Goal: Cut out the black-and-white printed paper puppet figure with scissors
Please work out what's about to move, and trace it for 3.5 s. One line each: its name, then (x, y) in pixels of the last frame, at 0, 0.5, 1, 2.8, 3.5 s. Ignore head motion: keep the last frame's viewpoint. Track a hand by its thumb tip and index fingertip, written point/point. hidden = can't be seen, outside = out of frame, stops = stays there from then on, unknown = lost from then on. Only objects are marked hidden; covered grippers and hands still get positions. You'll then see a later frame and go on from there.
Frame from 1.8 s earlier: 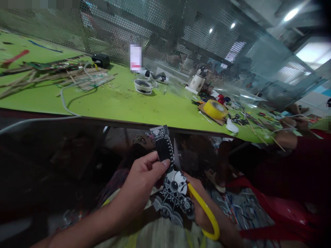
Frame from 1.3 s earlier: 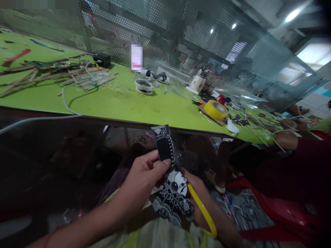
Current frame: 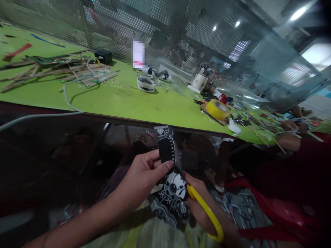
black-and-white printed paper puppet figure: (173, 179) (168, 183) (162, 187) (156, 187) (157, 186)
scissors with yellow and red handles: (190, 188) (195, 189) (206, 192) (195, 197) (195, 195)
left hand: (181, 164)/(176, 166) (177, 170)/(174, 176) (168, 176)/(170, 166) (170, 177)/(176, 153) (169, 179)/(176, 153)
right hand: (168, 189)/(162, 170) (182, 192)/(177, 191) (191, 199)/(178, 186) (194, 220)/(169, 189) (187, 211)/(172, 195)

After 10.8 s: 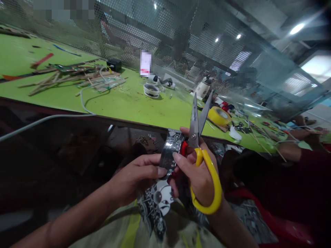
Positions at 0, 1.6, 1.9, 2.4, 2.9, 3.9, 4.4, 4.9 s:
black-and-white printed paper puppet figure: (163, 184) (147, 178) (144, 178) (143, 177) (145, 177) stops
scissors with yellow and red handles: (200, 152) (186, 193) (185, 191) (183, 192) (185, 191) (186, 189) stops
left hand: (169, 173)/(182, 169) (159, 165)/(158, 180) (158, 164)/(156, 178) (158, 163)/(152, 176) (161, 163)/(155, 176) (160, 163)/(154, 176) (160, 162)/(155, 172) (158, 163)/(154, 171)
right hand: (175, 155)/(182, 133) (183, 209)/(172, 200) (180, 203)/(172, 201) (177, 205)/(175, 207) (179, 203)/(180, 205) (176, 200)/(173, 200) (179, 194)/(163, 185) (178, 194)/(162, 187)

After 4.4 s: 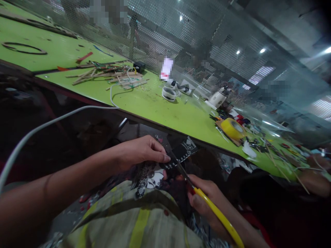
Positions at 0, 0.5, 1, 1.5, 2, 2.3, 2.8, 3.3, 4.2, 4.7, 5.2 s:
scissors with yellow and red handles: (198, 191) (196, 190) (195, 190) (195, 190) (193, 189) (194, 190) (192, 192) (193, 192) (193, 191) stops
right hand: (191, 195)/(174, 184) (191, 195)/(173, 185) (190, 192)/(172, 184) (187, 192)/(171, 184) (191, 198)/(174, 183) (194, 203)/(178, 193) (187, 202)/(181, 199) (184, 199)/(175, 194) (189, 197)/(173, 188) (187, 194)/(173, 186) (188, 193)/(175, 190)

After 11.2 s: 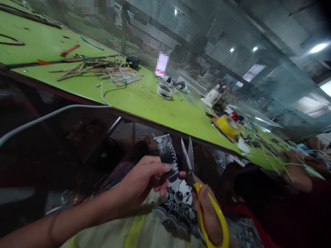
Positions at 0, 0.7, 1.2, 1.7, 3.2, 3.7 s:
black-and-white printed paper puppet figure: (175, 183) (164, 188) (164, 174) (149, 176) (154, 173) (154, 172)
scissors with yellow and red handles: (198, 189) (205, 156) (205, 159) (197, 206) hidden hidden
left hand: (174, 167)/(171, 181) (175, 175)/(177, 188) (176, 165)/(177, 173) (169, 161)/(164, 178) (173, 163)/(160, 168) (172, 163)/(158, 167)
right hand: (201, 182)/(176, 176) (184, 155)/(190, 137) (186, 153)/(192, 140) (199, 227)/(176, 189) unknown

